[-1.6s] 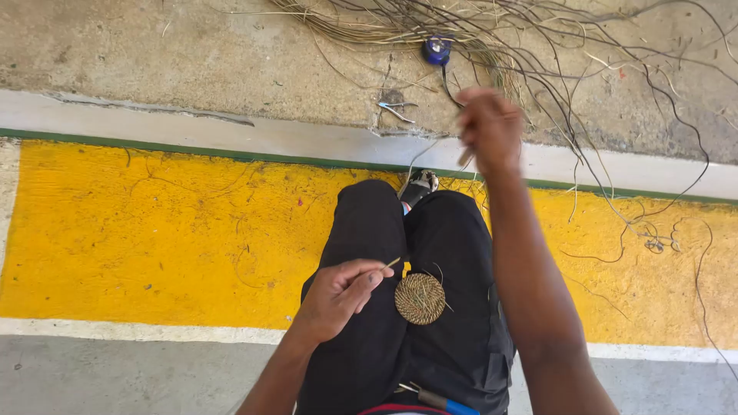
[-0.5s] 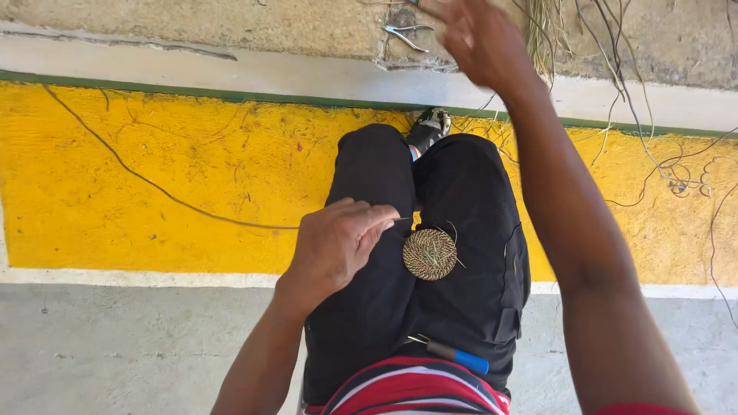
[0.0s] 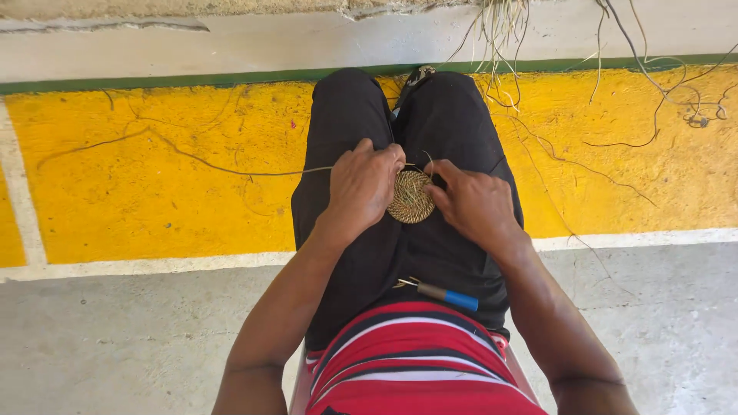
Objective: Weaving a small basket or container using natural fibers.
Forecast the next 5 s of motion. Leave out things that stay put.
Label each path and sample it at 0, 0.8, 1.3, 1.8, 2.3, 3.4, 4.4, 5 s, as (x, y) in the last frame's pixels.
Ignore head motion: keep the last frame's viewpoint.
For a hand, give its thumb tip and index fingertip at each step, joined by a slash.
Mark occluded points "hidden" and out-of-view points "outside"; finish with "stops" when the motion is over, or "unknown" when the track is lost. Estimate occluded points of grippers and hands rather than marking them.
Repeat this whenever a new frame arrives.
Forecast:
small round woven basket base: (411, 197) (401, 241) (420, 195) (412, 206) (413, 210) (406, 207) (402, 206) (413, 205)
long thin fiber strand: (208, 165) (244, 219) (207, 144) (224, 153) (205, 181) (196, 177) (207, 178) (216, 172)
pale flat binding strip: (429, 159) (393, 175) (413, 160) (350, 117) (356, 126) (338, 136) (342, 122) (362, 103)
left hand: (400, 165)/(399, 166) (395, 226)/(399, 221) (407, 195)/(410, 182) (400, 205)/(402, 195) (399, 213)/(401, 203) (396, 210)/(398, 199) (393, 201)/(398, 197) (404, 197)/(408, 192)
right hand: (426, 189)/(434, 176) (421, 231)/(419, 213) (430, 199)/(438, 189) (424, 210)/(430, 201) (422, 215)/(428, 205) (418, 209)/(422, 200) (414, 204)/(419, 196) (408, 166)/(402, 172)

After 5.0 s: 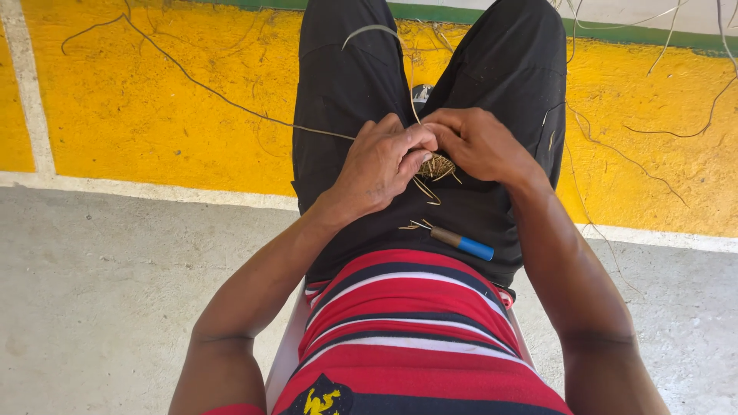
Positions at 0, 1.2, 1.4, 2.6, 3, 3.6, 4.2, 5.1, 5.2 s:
small round woven basket base: (435, 165) (468, 146) (457, 151) (435, 149) (435, 151) (445, 168) (443, 135) (428, 144) (429, 145)
long thin fiber strand: (231, 103) (251, 115) (222, 118) (229, 141) (223, 136) (239, 139) (237, 158) (189, 130) (215, 133)
pale flat binding strip: (395, 37) (491, 116) (528, 78) (495, 62) (492, 78) (499, 163) (478, 76) (441, 159) (446, 159)
left hand: (427, 154)/(431, 150) (467, 155)/(463, 126) (457, 147)/(454, 130) (430, 146)/(429, 129) (431, 144)/(431, 132) (431, 163)/(435, 149) (436, 129)/(427, 122) (409, 136)/(412, 135) (410, 141)/(411, 137)
right hand: (436, 123)/(428, 129) (498, 94)/(492, 93) (503, 88)/(496, 90) (465, 147)/(477, 137) (453, 145)/(461, 139) (476, 144)/(472, 135) (475, 127)/(472, 114) (447, 152)/(450, 138) (447, 154)/(449, 140)

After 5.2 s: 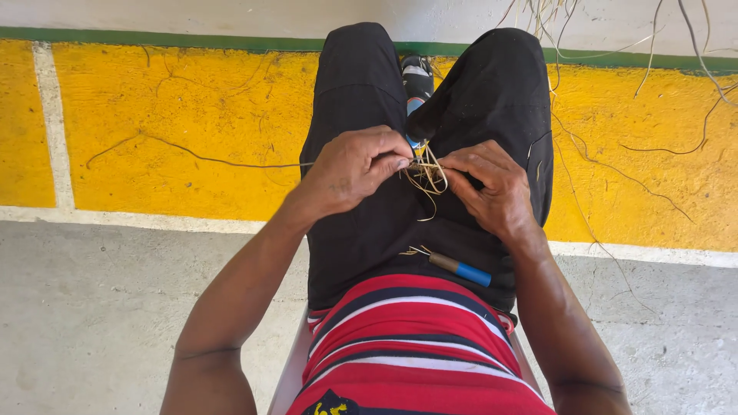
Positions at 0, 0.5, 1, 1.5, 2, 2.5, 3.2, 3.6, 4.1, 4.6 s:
long thin fiber strand: (225, 163) (214, 127) (213, 118) (231, 120) (230, 121) (226, 125) (219, 117) (226, 114) (223, 120) (227, 135)
pale flat binding strip: (442, 179) (425, 180) (424, 174) (417, 155) (413, 150) stops

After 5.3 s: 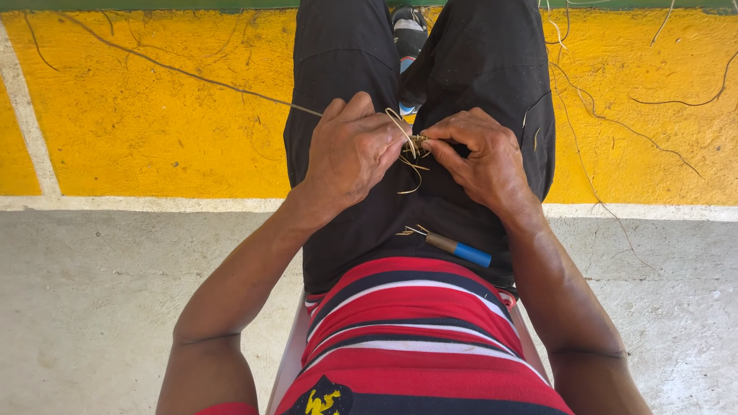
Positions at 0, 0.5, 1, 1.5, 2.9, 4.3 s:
long thin fiber strand: (196, 77) (202, 81) (204, 72) (203, 70) (216, 90) (251, 80)
pale flat binding strip: (399, 121) (394, 120) (395, 123) (395, 122) (398, 122) (461, 129)
right hand: (427, 145)/(428, 133) (426, 146)/(427, 133) (425, 147)/(426, 135) (425, 147)/(427, 135) (426, 145)/(428, 133) (442, 100)/(440, 99)

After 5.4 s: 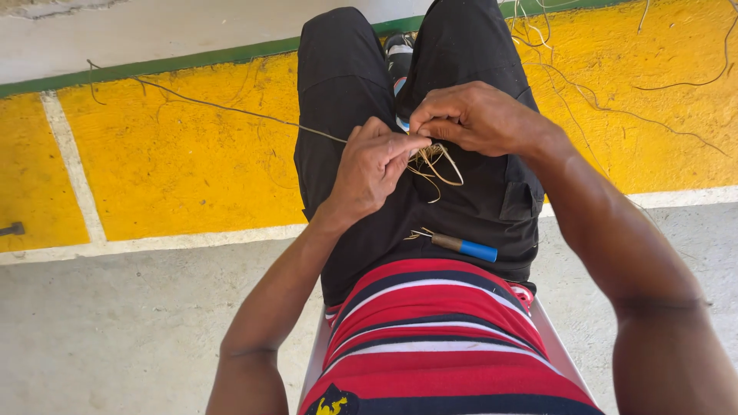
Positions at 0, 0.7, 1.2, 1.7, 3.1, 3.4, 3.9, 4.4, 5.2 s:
long thin fiber strand: (236, 111) (247, 123) (252, 123) (243, 120) (236, 120) (237, 111) (238, 86) (239, 88) (228, 95)
pale flat binding strip: (455, 173) (437, 118) (412, 56) (442, 60) (448, 103) (447, 106) (450, 173) (444, 185) (441, 155)
left hand: (412, 154)/(428, 141) (411, 151)/(424, 139) (408, 138)/(416, 124) (411, 132)/(424, 122) (407, 138)/(419, 122) (405, 140)/(416, 125) (406, 151)/(423, 136) (404, 156)/(424, 141) (408, 148)/(419, 136)
right hand: (424, 129)/(416, 122) (416, 110)/(413, 107) outside (460, 135)/(464, 102) (426, 145)/(427, 137) (422, 147)/(423, 137) (429, 121)/(416, 113) (420, 142)/(411, 141) (431, 131)/(431, 129)

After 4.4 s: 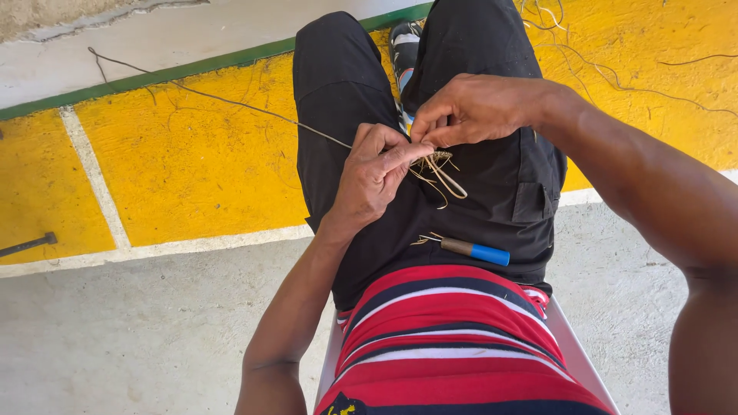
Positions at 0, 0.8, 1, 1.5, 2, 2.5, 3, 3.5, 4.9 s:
long thin fiber strand: (242, 105) (233, 112) (231, 104) (234, 120) (232, 121) (237, 118) (234, 130) (231, 137) (247, 178)
pale flat binding strip: (455, 189) (450, 160) (447, 167) (456, 169) (455, 118) (453, 60) (464, 96) (465, 103) (441, 58)
blue-handled awl: (473, 250) (473, 250) (473, 250) (473, 250) (473, 250) (473, 250) (473, 250) (473, 250) (465, 190)
left hand: (412, 162)/(431, 146) (417, 152)/(427, 140) (419, 154)/(429, 141) (425, 158)/(437, 147) (415, 143)/(420, 124) (414, 147)/(415, 134) (415, 166)/(414, 160) (425, 177)/(419, 166) (427, 156)/(419, 148)
right hand: (429, 146)/(420, 145) (439, 136)/(438, 134) (444, 141)/(443, 139) (437, 96)/(434, 101) unknown

